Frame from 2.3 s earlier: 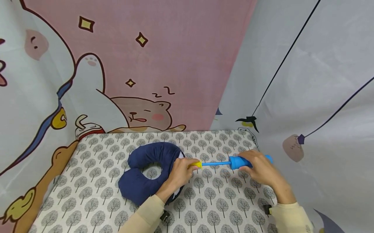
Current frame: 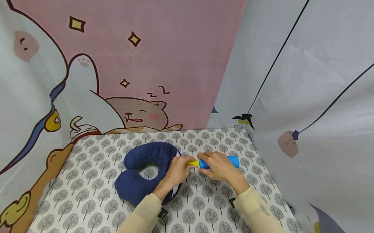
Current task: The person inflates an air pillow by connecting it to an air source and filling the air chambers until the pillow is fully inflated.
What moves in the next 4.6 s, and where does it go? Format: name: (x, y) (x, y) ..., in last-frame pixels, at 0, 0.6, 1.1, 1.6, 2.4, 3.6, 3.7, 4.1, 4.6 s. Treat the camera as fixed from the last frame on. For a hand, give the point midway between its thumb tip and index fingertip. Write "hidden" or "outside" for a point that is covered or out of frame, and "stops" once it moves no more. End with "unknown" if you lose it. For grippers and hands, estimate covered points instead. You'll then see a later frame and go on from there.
left hand: (200, 164) (200, 164) (194, 164) (183, 165) (178, 165) stops

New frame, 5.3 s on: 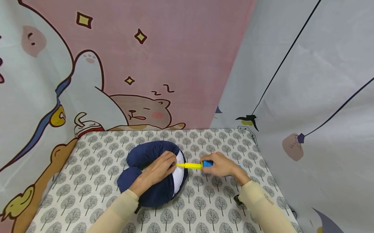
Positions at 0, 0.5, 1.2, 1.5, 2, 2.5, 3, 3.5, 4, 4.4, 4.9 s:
blue hand pump with yellow nozzle: (212, 166) (214, 163) (234, 153) (235, 150) (236, 150) (235, 152) stops
right hand: (205, 170) (208, 163) (228, 149) (230, 145) (232, 146) (232, 147) (231, 147) (219, 147) (196, 153) (184, 157) (181, 160)

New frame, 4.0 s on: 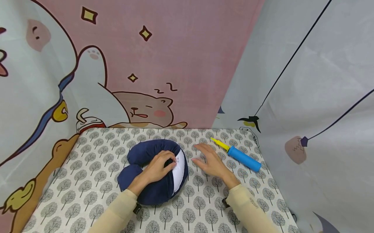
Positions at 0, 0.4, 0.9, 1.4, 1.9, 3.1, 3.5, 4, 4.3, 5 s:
left hand: (180, 164) (181, 163) (180, 163) (180, 163) (178, 163) (178, 162) (178, 162) (179, 164) (179, 163) (174, 168)
right hand: (197, 153) (185, 156) (182, 159) (183, 160) (182, 161) (181, 161) (179, 162) (180, 163) (182, 165) (184, 166)

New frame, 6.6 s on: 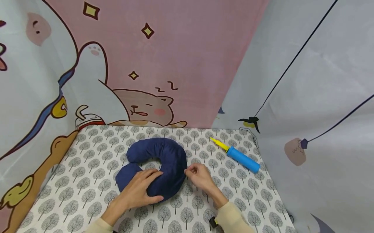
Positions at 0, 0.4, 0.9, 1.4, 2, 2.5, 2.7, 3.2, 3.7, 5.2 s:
navy U-shaped inflatable neck pillow: (152, 169) (153, 168) (149, 162) (146, 158) stops
left hand: (167, 186) (165, 185) (152, 176) (140, 172) (139, 174) (139, 174) (140, 174) (159, 157) (181, 147) (184, 145)
right hand: (189, 173) (193, 167) (194, 164) (190, 160) (184, 153) (182, 153) (182, 153) (183, 154) (184, 154) (184, 161)

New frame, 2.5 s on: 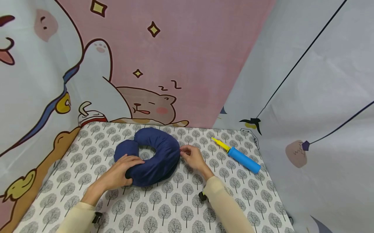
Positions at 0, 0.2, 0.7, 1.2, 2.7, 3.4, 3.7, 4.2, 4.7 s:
navy U-shaped inflatable neck pillow: (148, 157) (148, 157) (148, 157) (148, 157) (149, 156) (152, 156) (151, 155) (155, 153) (155, 153)
left hand: (141, 171) (141, 171) (161, 155) (183, 146) (185, 144) (188, 151) (187, 147) (190, 153) (189, 152)
right hand: (184, 152) (184, 152) (184, 153) (185, 153) (186, 160) (189, 157) (187, 162) (191, 156) (191, 157)

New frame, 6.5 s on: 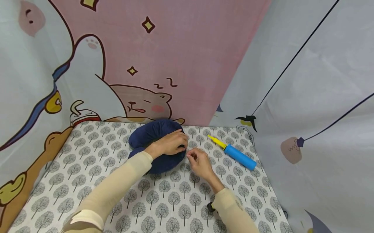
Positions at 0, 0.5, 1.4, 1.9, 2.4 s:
navy U-shaped inflatable neck pillow: (157, 146) (158, 145) (160, 146) (161, 146) (164, 150)
left hand: (189, 150) (190, 148) (152, 128) (149, 131) (147, 140)
right hand: (190, 156) (188, 160) (185, 161) (183, 158) (193, 151)

